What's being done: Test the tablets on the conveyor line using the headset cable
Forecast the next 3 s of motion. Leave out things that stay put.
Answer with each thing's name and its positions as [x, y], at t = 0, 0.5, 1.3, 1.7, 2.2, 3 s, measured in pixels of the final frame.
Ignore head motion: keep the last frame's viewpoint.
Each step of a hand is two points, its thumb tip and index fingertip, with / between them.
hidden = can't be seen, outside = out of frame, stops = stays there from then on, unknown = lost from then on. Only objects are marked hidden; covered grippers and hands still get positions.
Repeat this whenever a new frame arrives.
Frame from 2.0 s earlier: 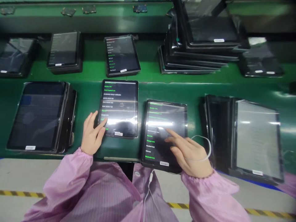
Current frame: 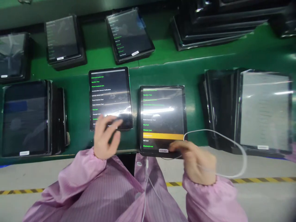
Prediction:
black tablet with test menu: [163, 120] [163, 121] [160, 125] [161, 123] [162, 127] [164, 127]
white headset cable: [240, 149] [203, 140] [187, 172] [171, 169] [206, 171] [183, 181]
left hand: [118, 131]/[123, 121] [159, 164]/[149, 132] [156, 156]/[146, 132] [156, 155]/[146, 131] [160, 158]/[146, 133] [158, 157]/[144, 135]
right hand: [181, 146]/[172, 145] [210, 79]/[197, 75] [173, 69]/[173, 69] [182, 63]/[179, 64] [171, 69]/[170, 70] [174, 75]/[172, 80]

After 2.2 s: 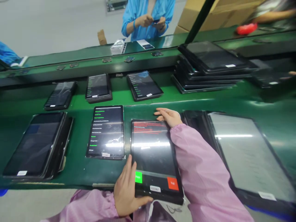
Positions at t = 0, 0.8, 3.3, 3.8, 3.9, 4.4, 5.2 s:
black tablet with test menu: [154, 159] [156, 159] [152, 154] [152, 154] [152, 154] [152, 154] [154, 153]
white headset cable: [178, 204] outside [165, 144] [165, 144] [165, 144] [171, 172] [179, 166]
black tablet with white label: [144, 85] [144, 85] hidden hidden hidden [262, 151] [262, 151]
left hand: [151, 197]/[135, 162] [151, 197]/[132, 164] [70, 99]/[68, 100] [67, 98]/[72, 98] [70, 113]/[73, 107] [131, 186]/[138, 180] [148, 191]/[137, 159]
right hand: [156, 108]/[156, 109] [159, 113]/[159, 117] unknown

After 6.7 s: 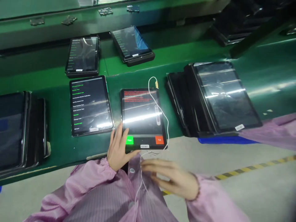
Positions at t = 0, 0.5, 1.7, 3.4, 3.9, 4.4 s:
black tablet with test menu: [143, 120] [143, 119] [135, 129] [135, 130] [134, 132] [133, 133]
white headset cable: [167, 129] [171, 141] [174, 132] hidden [167, 121] [166, 90]
left hand: [138, 149]/[128, 128] [138, 148]/[129, 128] [120, 154]/[115, 134] [122, 151]/[113, 132] [120, 154]/[111, 134] [120, 154]/[111, 134]
right hand: [153, 171]/[142, 167] [172, 170]/[160, 161] [161, 144]/[158, 134] unknown

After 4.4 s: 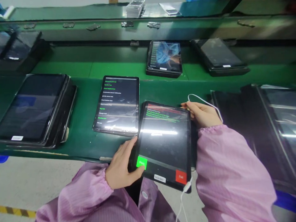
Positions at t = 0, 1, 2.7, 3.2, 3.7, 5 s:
white headset cable: [210, 106] [215, 108] [208, 159] [211, 190] outside outside
left hand: [140, 164]/[138, 137] [142, 164]/[139, 136] [159, 184]/[140, 139] [144, 173]/[149, 158] [150, 177]/[139, 147] [149, 177]/[141, 150]
right hand: [184, 101]/[180, 105] [185, 103]/[184, 107] [225, 99]/[220, 101] unknown

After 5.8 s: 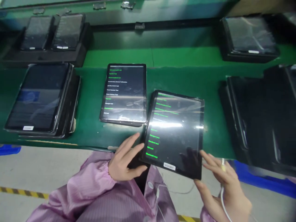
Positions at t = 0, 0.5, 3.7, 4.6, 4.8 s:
black tablet with test menu: [124, 94] [123, 96] hidden [124, 117] [124, 116]
white headset cable: [223, 200] [198, 175] [222, 208] [214, 189] [212, 189]
left hand: [144, 164]/[143, 143] [114, 124]/[101, 101] unknown
right hand: [191, 176]/[201, 166] [168, 168]/[203, 152] [167, 165]/[200, 145] [173, 161]/[206, 137] [171, 161]/[206, 136]

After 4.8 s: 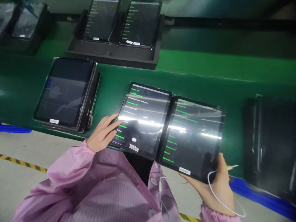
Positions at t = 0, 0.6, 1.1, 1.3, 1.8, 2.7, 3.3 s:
white headset cable: [220, 202] [220, 200] [219, 198] [218, 198] [228, 207] outside [245, 208]
left hand: [115, 130]/[124, 120] [120, 127]/[122, 110] [124, 152]/[121, 117] [121, 142]/[123, 123] [121, 129]/[122, 113] [120, 128]/[120, 113] [116, 119]/[118, 116]

